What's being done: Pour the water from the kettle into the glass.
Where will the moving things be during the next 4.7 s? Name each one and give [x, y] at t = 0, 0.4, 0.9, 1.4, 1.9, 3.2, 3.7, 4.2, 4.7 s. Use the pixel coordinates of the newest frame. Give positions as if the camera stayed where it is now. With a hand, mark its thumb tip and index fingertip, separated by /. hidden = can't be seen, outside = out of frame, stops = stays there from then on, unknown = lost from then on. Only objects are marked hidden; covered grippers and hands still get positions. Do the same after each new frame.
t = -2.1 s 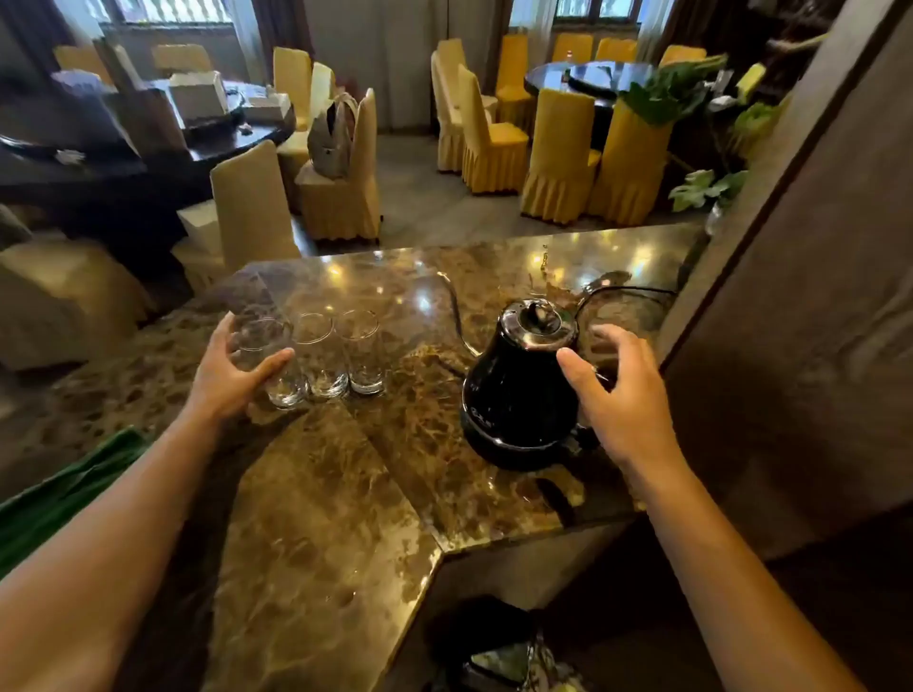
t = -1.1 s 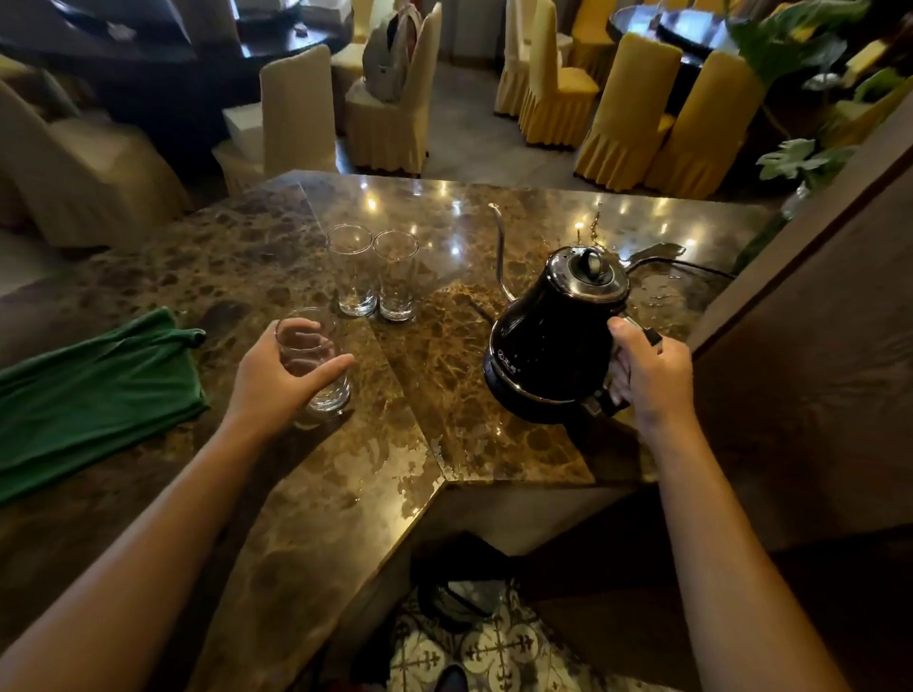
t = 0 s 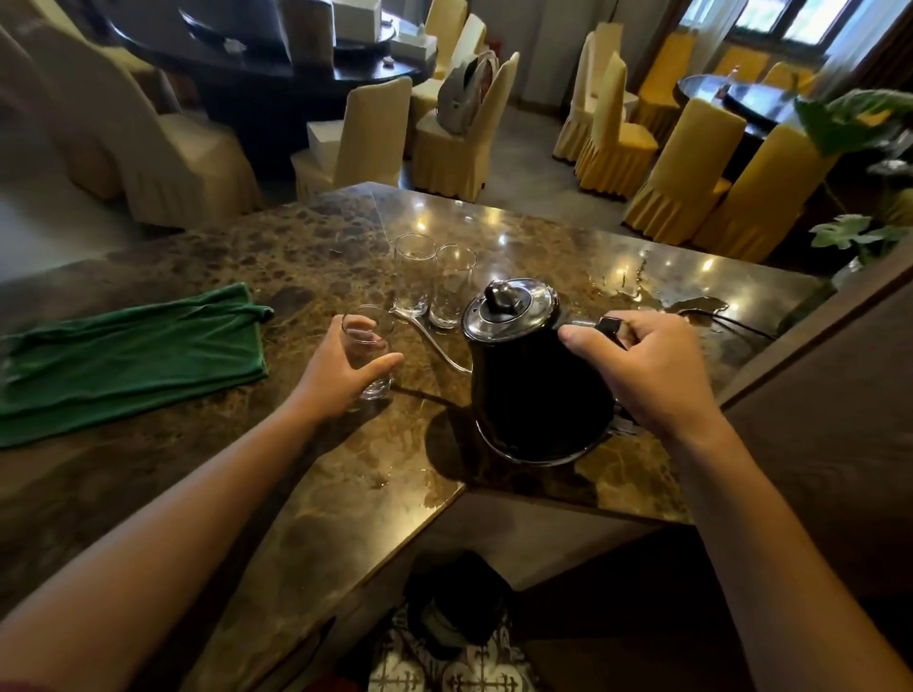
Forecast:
black gooseneck kettle: [534, 374] [532, 366] [526, 366] [521, 359] [523, 360] [516, 402] [519, 393] [543, 386] [556, 387]
clear drinking glass: [369, 351] [368, 353] [368, 352] [368, 352] [367, 353] [367, 353] [351, 313] [328, 267] [329, 267]
left hand: [397, 363]/[374, 330] [397, 362]/[375, 327] [398, 362]/[374, 326] [396, 362]/[372, 327] [396, 363]/[372, 328] [394, 364]/[376, 328] [389, 316]/[362, 291] [357, 268]/[332, 248] [387, 353]/[322, 291]
right hand: [565, 328]/[603, 370] [557, 321]/[604, 360] [546, 330]/[583, 363] [533, 328]/[581, 358] [530, 329]/[586, 361] [552, 346]/[594, 392] [605, 361]/[618, 417] [618, 364]/[649, 424] [630, 366]/[650, 424]

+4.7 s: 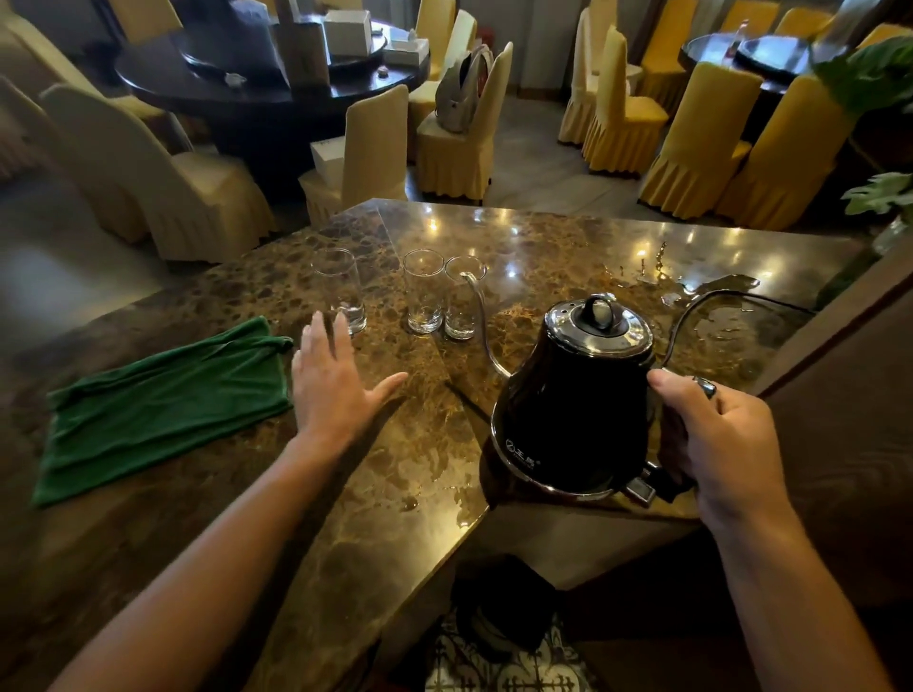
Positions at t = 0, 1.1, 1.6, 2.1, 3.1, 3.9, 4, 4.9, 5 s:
black gooseneck kettle: [578, 402] [595, 422] [608, 428] [600, 410] [593, 429] [606, 452] [605, 452] [580, 401] [589, 388]
clear drinking glass: [424, 291] [414, 369] [421, 394] [422, 391] [422, 394] [425, 398] [423, 397] [414, 316] [414, 299]
left hand: [405, 374]/[336, 318] [434, 370]/[422, 333] [447, 411]/[424, 360] [447, 409]/[427, 365] [450, 409]/[424, 367] [453, 411]/[422, 369] [449, 411]/[422, 369] [440, 321]/[414, 295] [442, 302]/[412, 278]
right hand: [655, 372]/[682, 435] [661, 384]/[703, 438] [646, 376]/[705, 424] [607, 361]/[660, 391] [592, 390]/[667, 433] [609, 414]/[661, 448] [613, 411]/[668, 450] [669, 372]/[670, 423] [677, 359]/[678, 405]

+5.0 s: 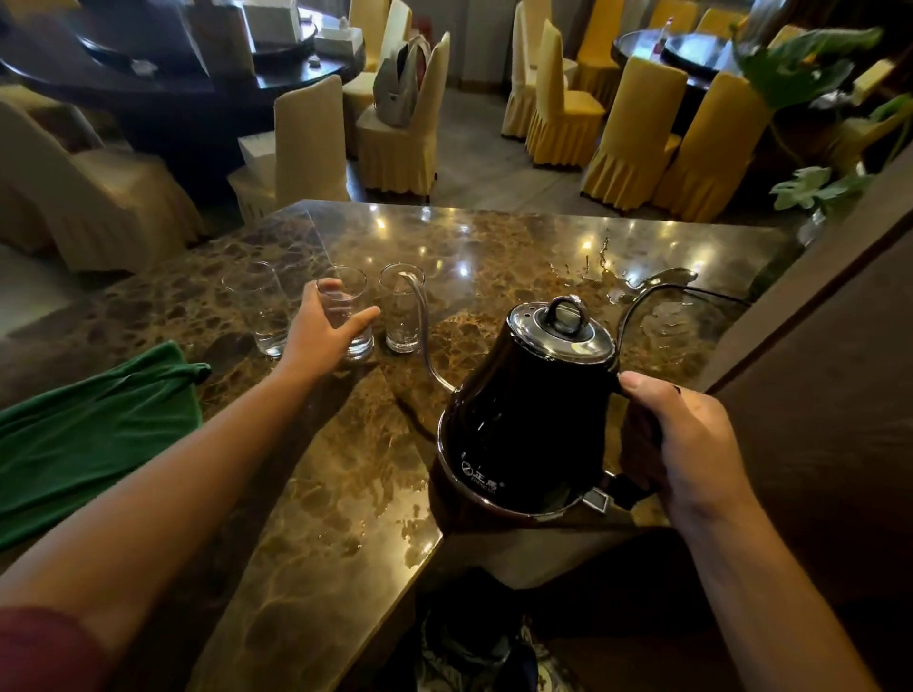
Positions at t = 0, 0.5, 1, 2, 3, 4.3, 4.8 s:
black gooseneck kettle: [535, 411] [549, 387] [557, 372] [608, 365] [608, 356] [604, 362] [597, 397]
clear drinking glass: [347, 314] [345, 300] stops
clear drinking glass: [402, 308] [402, 308] [402, 308] [433, 340] [430, 354] stops
left hand: [378, 316]/[344, 290] [378, 303]/[337, 280] [405, 347]/[380, 319] [469, 334]/[435, 304] [462, 359]/[436, 318] stops
right hand: [624, 373]/[628, 429] [634, 357]/[651, 411] [638, 340]/[655, 383] [697, 334]/[702, 394] [631, 294]/[693, 346] [594, 309]/[658, 351] [627, 345]/[685, 396]

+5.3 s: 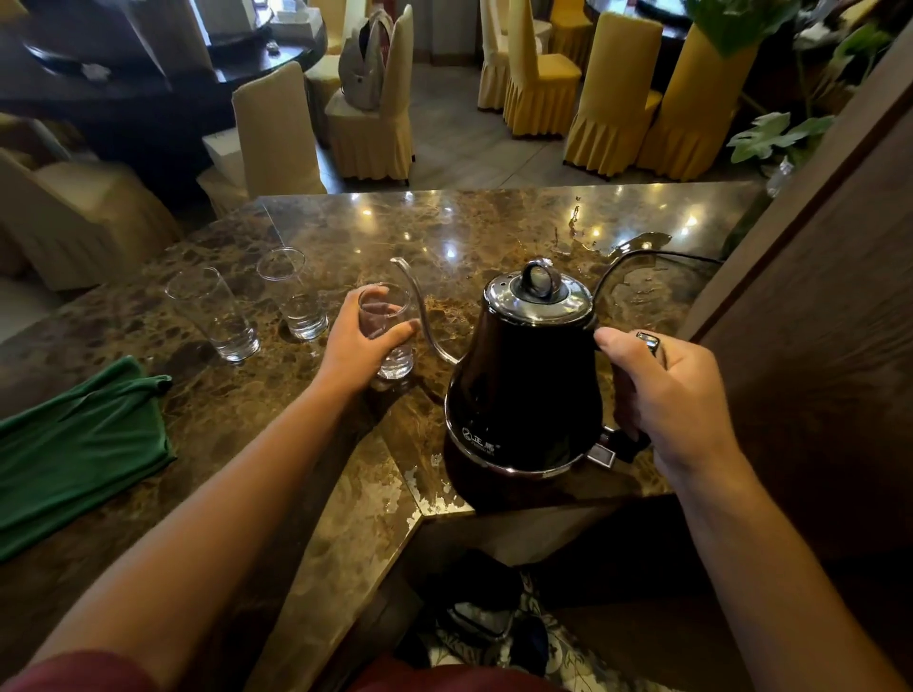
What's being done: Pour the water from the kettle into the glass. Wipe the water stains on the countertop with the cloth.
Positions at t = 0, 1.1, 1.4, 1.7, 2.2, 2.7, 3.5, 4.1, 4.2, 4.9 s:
black gooseneck kettle: [528, 374] [534, 323] [524, 338] [539, 343] [552, 330] [558, 326] [543, 349] [543, 349] [543, 349] hidden
clear drinking glass: [388, 331] [366, 291] [367, 291] [367, 290] [366, 292] [364, 292] [363, 301] stops
green cloth: [77, 448] [77, 448] [77, 448] [77, 448] [77, 448] [77, 448] [77, 448] [17, 477] [17, 475] [39, 474]
left hand: [413, 330]/[388, 294] [395, 283]/[355, 262] [396, 281]/[358, 264] [395, 282]/[355, 263] [395, 282]/[356, 263] [397, 280]/[358, 264] [290, 418]/[259, 387] outside outside outside
right hand: [602, 331]/[620, 387] [585, 301]/[600, 356] [571, 322]/[589, 372] [589, 330]/[605, 384] [604, 314]/[615, 366] [603, 311]/[607, 363] [405, 405]/[400, 365] [89, 462]/[116, 399] [66, 458]/[92, 397] [105, 359]/[100, 361]

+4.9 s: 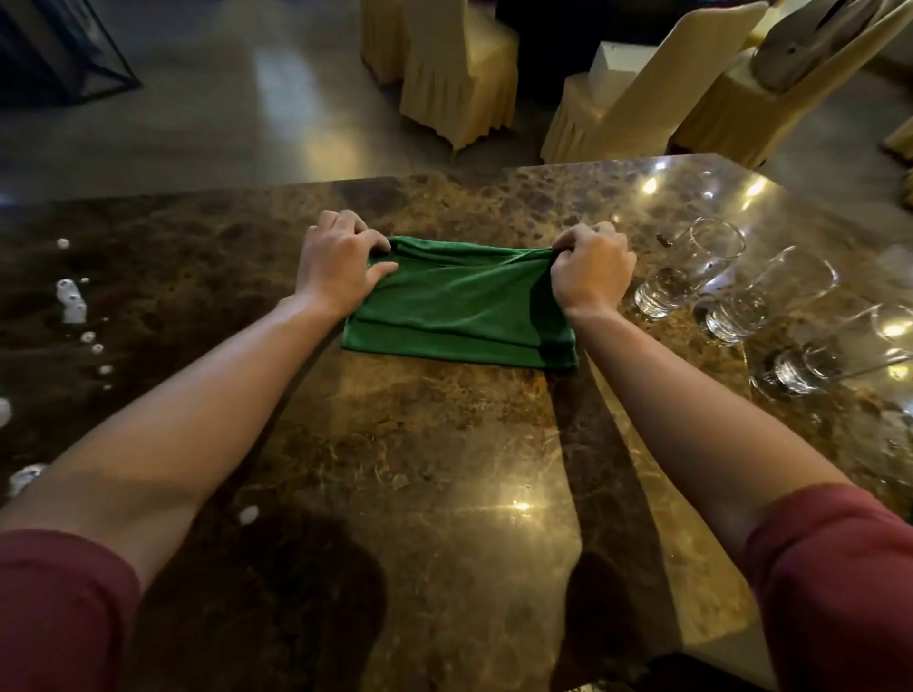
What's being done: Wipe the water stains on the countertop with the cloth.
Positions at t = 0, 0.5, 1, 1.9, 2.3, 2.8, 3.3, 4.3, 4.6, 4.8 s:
green cloth: [462, 302] [459, 300] [461, 301] [491, 397] [488, 558] [443, 544] [420, 528] [269, 490] [203, 466] [208, 441]
left hand: [392, 264]/[380, 249] [390, 226]/[383, 232] [412, 271]/[394, 245] [303, 342]/[286, 319] [202, 495]/[175, 490] [275, 581]/[284, 565] [338, 525]/[336, 483] [165, 486]/[175, 479] outside outside
right hand: [571, 250]/[557, 245] [569, 255]/[570, 252] [533, 282]/[551, 254] [680, 248]/[659, 196] [634, 313]/[633, 284] [544, 459]/[521, 469] [484, 467]/[514, 400] [211, 492]/[263, 440] [119, 482]/[175, 418] [124, 432]/[170, 381]

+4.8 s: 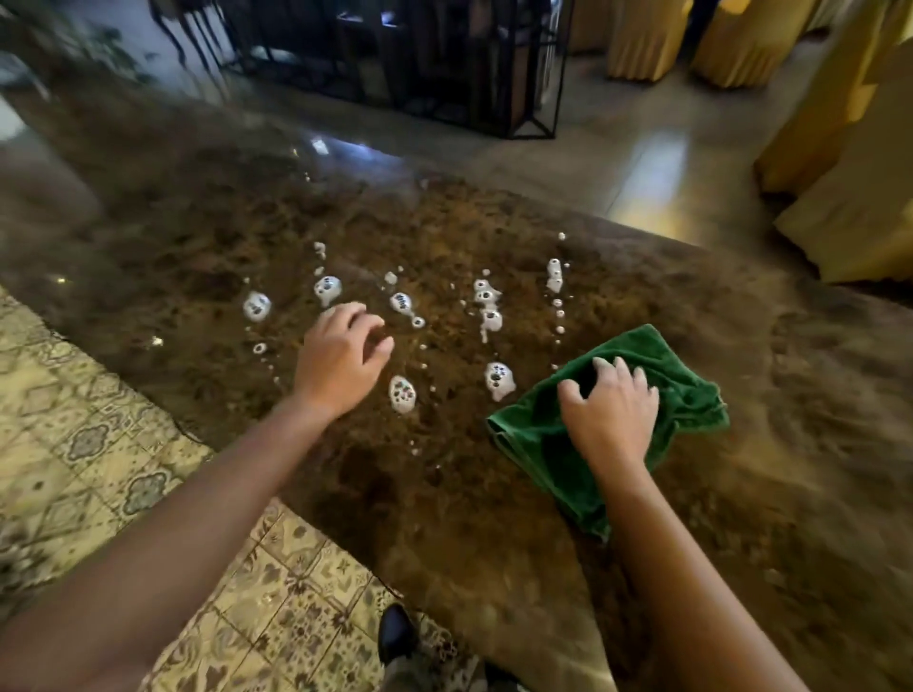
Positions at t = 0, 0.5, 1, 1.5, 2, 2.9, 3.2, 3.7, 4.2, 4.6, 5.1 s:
green cloth: [602, 421] [579, 388] [590, 289] [499, 306] [415, 395] [437, 399] [450, 331] [506, 385] [369, 417] [510, 364] [445, 307]
left hand: [385, 341]/[376, 333] [415, 239]/[400, 219] [417, 241]/[404, 217] [416, 246]/[404, 218] [412, 245]/[402, 217] [401, 250]/[401, 222] [399, 249]/[400, 222] [388, 242]/[401, 220] [396, 250]/[399, 222] [395, 250]/[400, 221] [386, 245]/[400, 221]
right hand: [573, 381]/[602, 363] [548, 355]/[591, 330] [561, 266]/[580, 240] [479, 306]/[463, 283] [389, 396]/[377, 362] [406, 371]/[444, 346] [414, 305]/[449, 285] [479, 347]/[525, 335] [342, 402]/[370, 371] [495, 337]/[524, 319] [423, 296]/[427, 278]

